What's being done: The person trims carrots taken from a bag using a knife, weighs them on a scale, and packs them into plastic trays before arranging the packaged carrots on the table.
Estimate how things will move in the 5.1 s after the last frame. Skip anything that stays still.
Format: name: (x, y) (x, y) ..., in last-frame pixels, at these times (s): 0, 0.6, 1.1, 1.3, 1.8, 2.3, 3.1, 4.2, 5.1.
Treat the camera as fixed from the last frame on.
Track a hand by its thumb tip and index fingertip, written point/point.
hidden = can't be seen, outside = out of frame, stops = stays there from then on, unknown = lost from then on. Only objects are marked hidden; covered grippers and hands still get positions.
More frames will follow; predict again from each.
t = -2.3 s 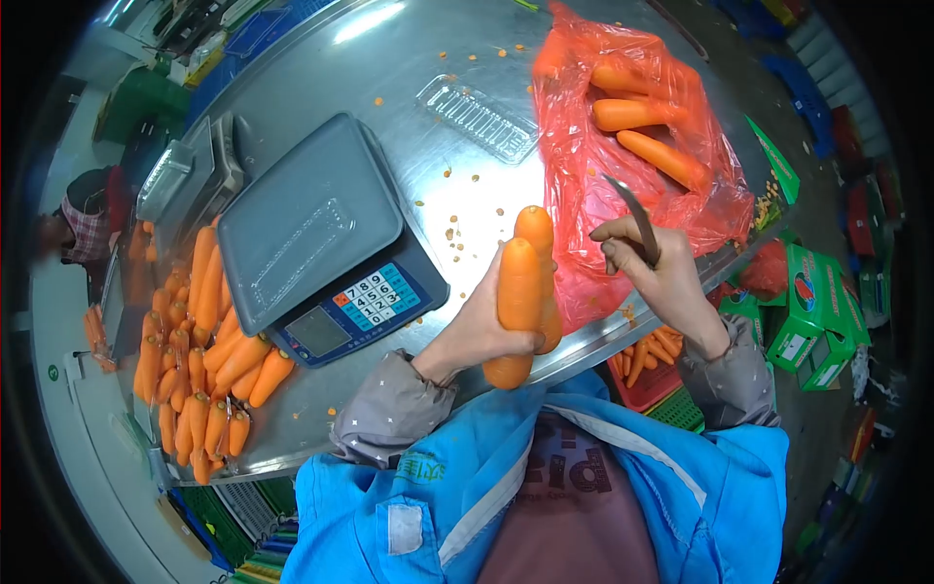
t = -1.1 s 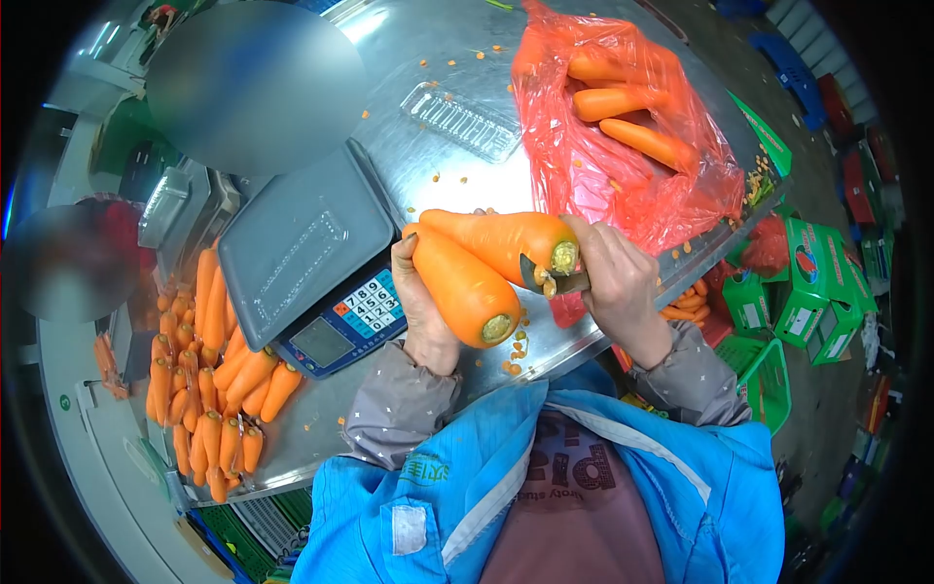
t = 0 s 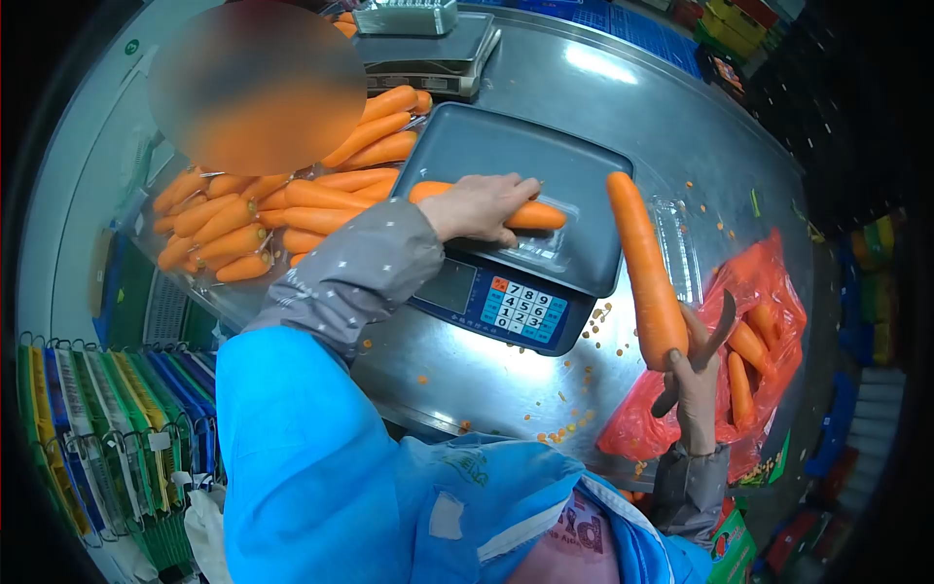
curved knife: (703, 350) (565, 213) (572, 214) (583, 230) (612, 227) (409, 108) (576, 124) (660, 277) (652, 281)
carrot: (489, 207) (455, 225) (450, 220) (457, 218) (488, 217) (319, 164) (325, 183) stops
carrot: (648, 273) (503, 202) (493, 209) (501, 204) (529, 199) (346, 134) (345, 161) hidden hidden
clear plastic tray: (522, 234) (522, 234) (522, 234) (477, 230) (507, 227) (337, 174) (336, 194) hidden hidden
left hand: (511, 241)/(530, 198) (424, 232)/(441, 195) (414, 215)/(392, 184) (424, 213)/(397, 182) (451, 196)/(430, 184) (284, 171)/(283, 165) (274, 197)/(253, 187) (396, 159)/(392, 130) (470, 217)/(471, 182)
right hand: (674, 348)/(682, 309) (556, 244)/(554, 196) (549, 225)/(572, 185) (549, 217)/(565, 205) (579, 217)/(584, 213) (375, 114)/(393, 104) (542, 122)/(547, 138) (665, 289)/(668, 296) (648, 291)/(658, 288)

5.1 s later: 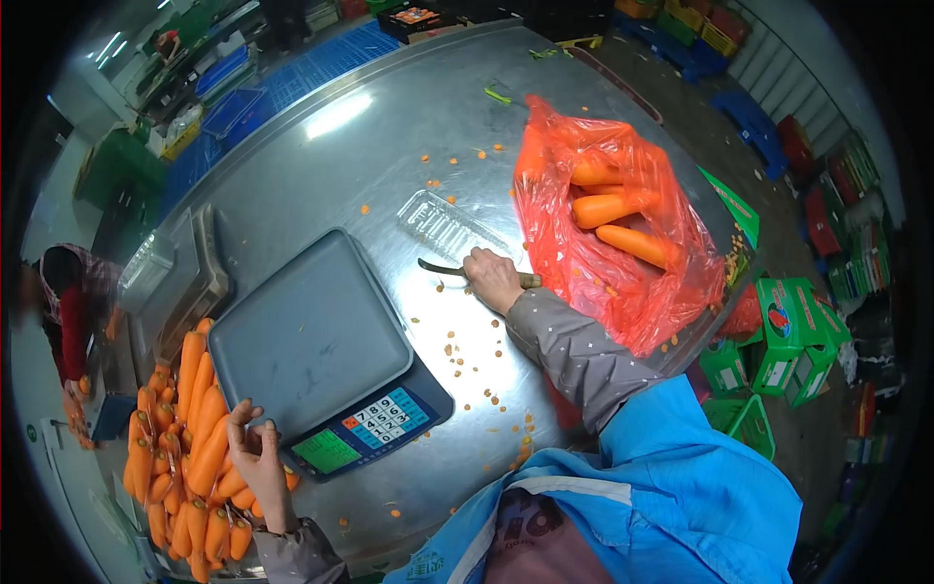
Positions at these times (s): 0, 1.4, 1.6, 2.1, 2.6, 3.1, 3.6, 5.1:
curved knife: (464, 272) (649, 237) (675, 242) (661, 307) (607, 349) (619, 301) hidden (681, 358)
carrot: (639, 247) (633, 244) (644, 244) (550, 331) (550, 368) (514, 384) (296, 355) (288, 367)
carrot: (613, 207) (613, 207) (613, 207) (613, 207) (613, 207) (613, 207) (621, 231) (635, 368)
clear plastic tray: (455, 234) (328, 349) (315, 363) stops
left hand: (269, 424)/(247, 401) (382, 375)/(375, 347) (471, 357)/(469, 334) (519, 308)/(558, 304) (568, 406)/(541, 356) (516, 425)/(495, 365) (293, 388)/(276, 338) (611, 384)/(602, 343)
right hand: (471, 281)/(475, 271) (658, 264)/(658, 238) (660, 278)/(654, 245) (634, 318)/(616, 316) (619, 342)/(609, 321) (616, 305)/(605, 290) (617, 244)/(612, 217) (674, 414)/(645, 361)

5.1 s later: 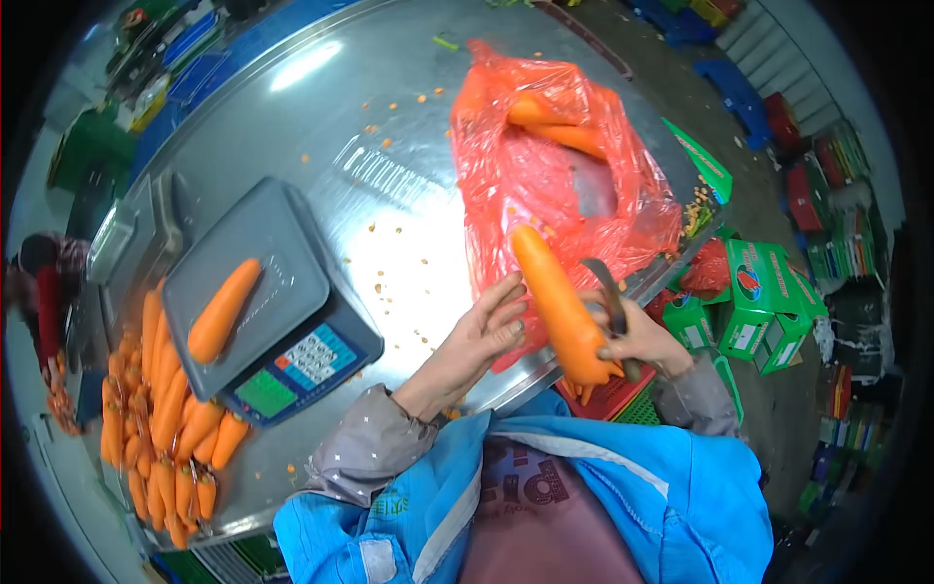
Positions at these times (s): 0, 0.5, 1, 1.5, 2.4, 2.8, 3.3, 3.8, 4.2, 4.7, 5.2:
curved knife: (610, 296) (680, 248) (626, 60) (594, 87) (666, 186) (670, 230) (621, 285) (515, 317) (471, 291) (365, 293) (248, 283)
red plastic bag of carrots: (558, 190) (558, 190) (553, 137) (550, 142) (532, 255) stops
carrot: hidden hidden (584, 91) (584, 91) (584, 91) (584, 91) (528, 306) (472, 314) (444, 338) (336, 293) (251, 305)
left hand: (516, 316)/(516, 275) (541, 211)/(528, 190) (485, 72)/(466, 71) (517, 71)/(502, 77) (448, 225)/(447, 218) (431, 232)/(442, 222) (484, 287)/(515, 281) (483, 344)/(462, 295) (442, 378)/(414, 329) (269, 355)/(236, 322) (192, 336)/(166, 329)
right hand: (599, 358)/(571, 299) (671, 259)/(666, 248) (613, 67)/(626, 72) (584, 92)/(578, 85) (647, 174)/(637, 176) (648, 253)/(637, 219) (590, 325)/(588, 272) (529, 311)/(506, 289) (478, 285)/(459, 270) (344, 330)/(345, 299) (268, 307)/(240, 272)

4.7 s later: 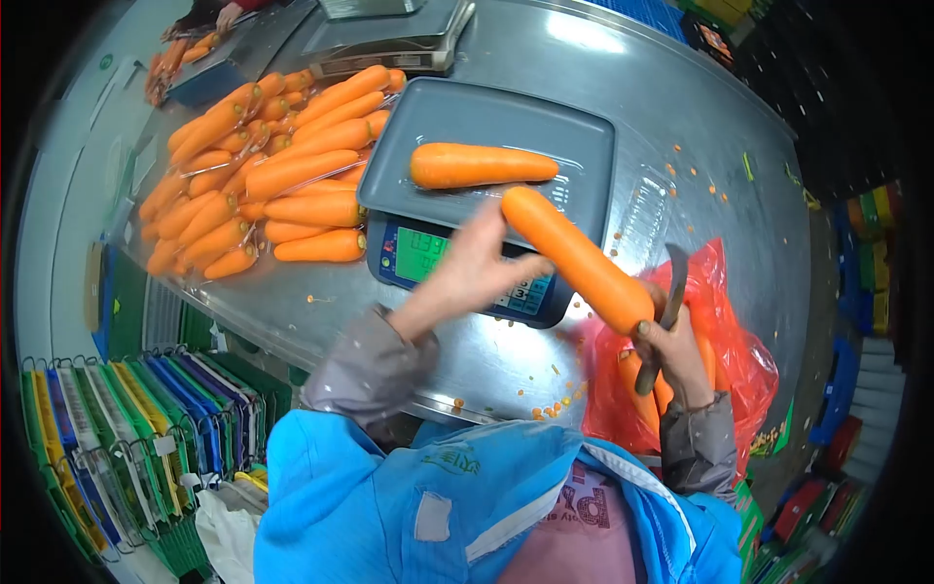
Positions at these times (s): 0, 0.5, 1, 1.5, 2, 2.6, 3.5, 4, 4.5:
curved knife: (665, 314) (555, 183) (586, 188) (404, 86) (415, 67) (624, 212) (641, 358) (620, 405) (603, 404)
carrot: (482, 165) (482, 165) (466, 145) (306, 104) stops
carrot: (579, 260) (497, 186) (500, 183) (330, 121) (323, 116) stops
clear plastic tray: (492, 181) (490, 172) (488, 175) (330, 137) (329, 127) stops
clear plastic tray: (645, 216) (645, 216) hidden hidden hidden (651, 212) (584, 304) (560, 380) (552, 381)
clear plastic tray: hidden hidden hidden hidden hidden hidden (595, 312) (565, 393) (544, 403)
left hand: (548, 265)/(536, 203) (426, 147)/(401, 113) (405, 174)/(401, 152) (269, 148)/(267, 135) (267, 151)/(269, 153) (298, 153)/(300, 140) (620, 293)/(581, 181) (586, 369)/(570, 281) (567, 387)/(549, 283)
right hand: (637, 323)/(626, 291) (549, 218)/(558, 168) (551, 182)/(572, 164) (368, 85)/(387, 74) (376, 52)/(384, 56) (616, 228)/(633, 236) (603, 389)/(618, 395) (583, 423)/(569, 428) (565, 430)/(562, 443)

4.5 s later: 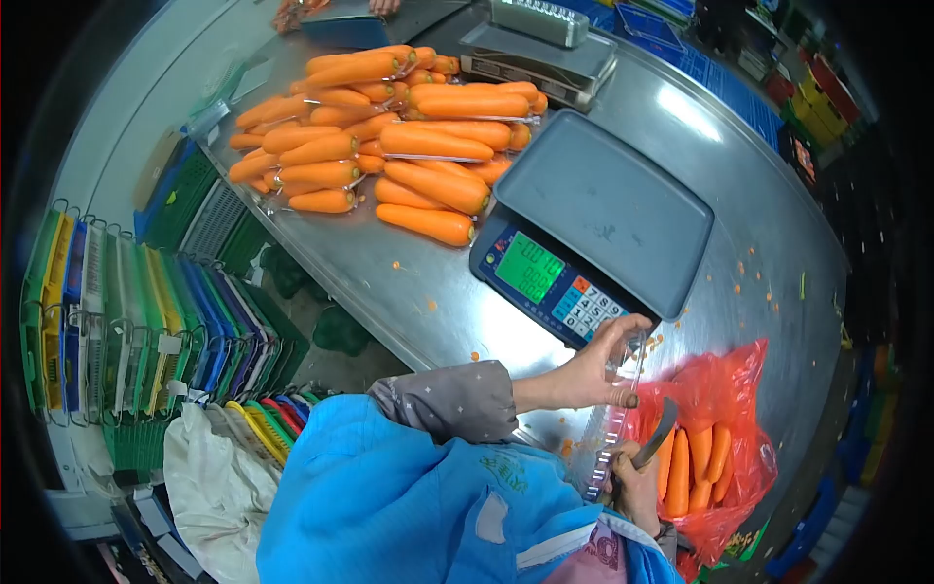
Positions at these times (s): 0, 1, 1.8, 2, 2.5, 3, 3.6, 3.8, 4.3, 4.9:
curved knife: (654, 438) (687, 428) (570, 407) (658, 418) (700, 508) (720, 473) (778, 507) (762, 510) (716, 486) (727, 504)
carrot: hidden hidden hidden hidden (721, 448) (704, 452) (721, 526) (712, 525) (691, 517) (709, 486)
carrot: hidden hidden hidden hidden (735, 455) (742, 458) (773, 509) (750, 500) (725, 482) (740, 458)
clear plastic tray: (614, 409) (455, 337) (398, 291) stops
clear plastic tray: (614, 420) (647, 369) (521, 364) (522, 377) hidden hidden hidden hidden hidden hidden
left hand: (636, 412)/(644, 322) (422, 296)/(406, 262) (362, 268)/(332, 260) (382, 252)/(340, 229) (651, 345)/(651, 350) (688, 445)/(715, 432) (696, 510)/(727, 501) (675, 525)/(710, 511) (652, 515)/(691, 496) (672, 494)/(703, 471)
right hand: (617, 452)/(606, 466) (636, 424)/(644, 431) (554, 420)/(562, 394) (646, 421)/(627, 408) (693, 496)/(678, 487) (715, 466)/(729, 462) (759, 509)/(752, 507) (749, 511)/(746, 505) (721, 504)/(736, 487) (723, 512)/(739, 497)

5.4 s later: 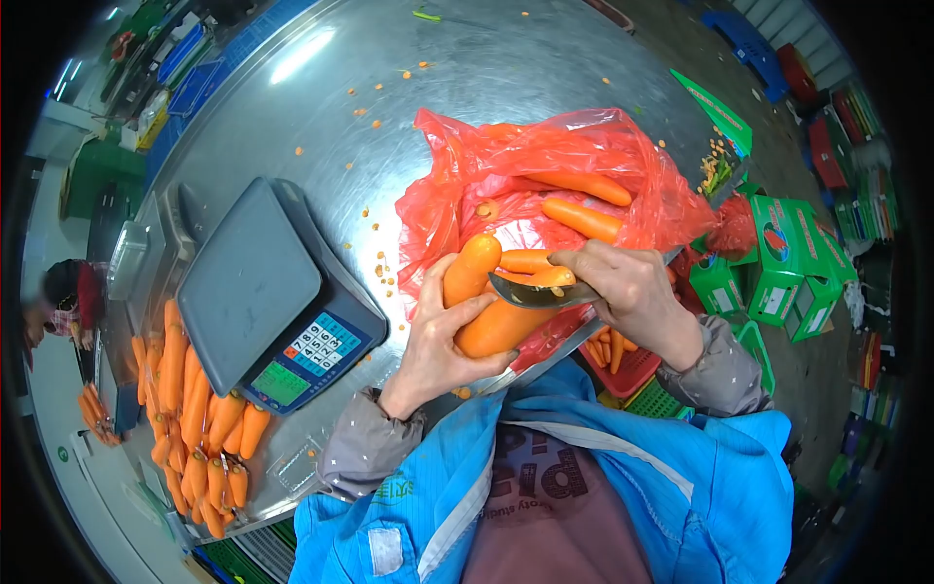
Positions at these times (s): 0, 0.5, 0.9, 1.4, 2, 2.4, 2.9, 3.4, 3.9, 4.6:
curved knife: (543, 293) (603, 220) (534, 267) (473, 267) (326, 368) (280, 427) (287, 475) (267, 447) (367, 437) (520, 294)
carrot: (508, 318) (416, 275) (372, 291) (316, 347) (292, 483) (288, 490) (281, 499) (269, 479) (257, 486) hidden
carrot: (470, 272) (485, 300) (449, 285) (399, 314) (308, 416) (273, 468) (272, 485) (268, 457) (257, 466) hidden
clear plastic tray: (299, 464) (299, 464) (299, 464) (299, 464) (299, 464) (299, 464) (299, 464) (276, 463) (260, 477) hidden
clear plastic tray: hidden hidden hidden hidden hidden hidden hidden hidden (321, 456) (314, 400)
left hand: (502, 354)/(494, 298) (393, 272)/(439, 252) (336, 274)/(382, 252) (306, 340)/(339, 311) (306, 489)/(285, 475) (302, 496)/(275, 486) (293, 493)/(259, 491) (292, 480)/(252, 466) (326, 455)/(306, 438) (268, 400)/(241, 378)
right hand: (578, 280)/(559, 256) (577, 253)/(559, 249) (511, 285)/(492, 268) (449, 307)/(446, 279) (323, 394)/(336, 372) (283, 451)/(286, 436) (298, 473)/(280, 472) (289, 467)/(279, 452) (380, 431)/(375, 424) (499, 298)/(496, 287)

